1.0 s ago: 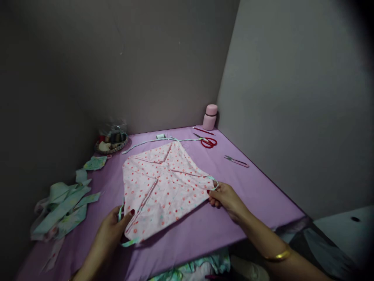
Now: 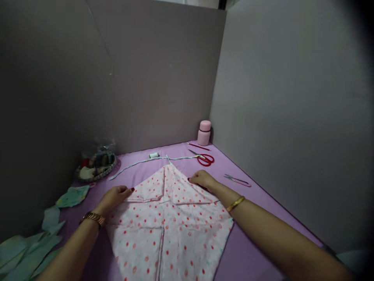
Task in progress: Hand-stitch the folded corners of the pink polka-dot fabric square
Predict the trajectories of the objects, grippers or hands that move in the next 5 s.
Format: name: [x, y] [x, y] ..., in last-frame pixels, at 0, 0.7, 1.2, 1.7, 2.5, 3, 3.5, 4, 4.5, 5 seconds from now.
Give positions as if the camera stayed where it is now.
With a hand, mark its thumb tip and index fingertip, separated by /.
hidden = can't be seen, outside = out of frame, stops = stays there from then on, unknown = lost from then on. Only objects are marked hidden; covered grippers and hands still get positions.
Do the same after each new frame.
pink polka-dot fabric square: [171, 216] [163, 213] [163, 216] [162, 220] [160, 215] [160, 212] stops
left hand: [134, 189]/[127, 197] [112, 203]/[109, 202] [117, 252]/[107, 247] outside [147, 201]/[150, 188] [150, 201]/[153, 191] [147, 199]/[149, 188] [152, 202]/[154, 194] [147, 199]/[143, 187] [132, 201]/[122, 194]
right hand: [189, 178]/[193, 183] [189, 175]/[189, 174] [213, 225]/[216, 212] [208, 268]/[209, 243] [174, 227]/[170, 210] [172, 202]/[168, 196] [157, 172]/[155, 173] [154, 176]/[151, 167] [144, 188]/[143, 174] [151, 175]/[149, 168]

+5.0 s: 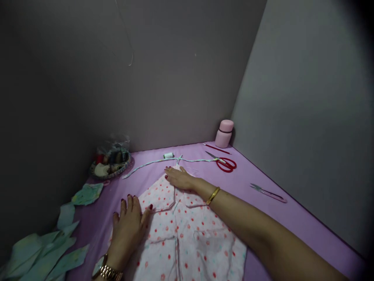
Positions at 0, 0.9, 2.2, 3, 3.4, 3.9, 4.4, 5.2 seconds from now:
pink polka-dot fabric square: [178, 222] [177, 221] [181, 218] [180, 229] [180, 229] [179, 228] stops
left hand: [146, 206]/[135, 196] [169, 190]/[168, 179] [195, 188]/[196, 174] [154, 261]/[165, 236] outside/[159, 253] [130, 238]/[130, 240] [130, 237]/[124, 245] [141, 280]/[146, 237]
right hand: [166, 178]/[164, 170] [169, 171]/[163, 164] [212, 203]/[207, 183] outside/[186, 227] outside/[159, 260] [169, 235]/[172, 242] [170, 229]/[177, 240] outside/[156, 250]

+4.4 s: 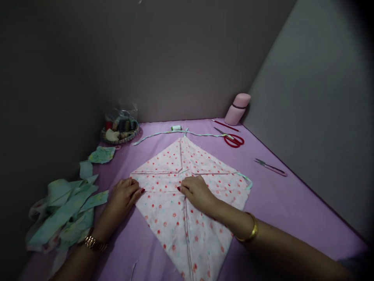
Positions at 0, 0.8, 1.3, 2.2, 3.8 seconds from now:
left hand: [144, 189]/[140, 195] [155, 218]/[159, 190] [138, 196]/[140, 180] [215, 233]/[218, 203] [201, 197]/[206, 193]
right hand: [179, 187]/[185, 195] [173, 232]/[167, 200] [173, 233]/[168, 198] [231, 216]/[225, 191] [187, 137]/[188, 136]

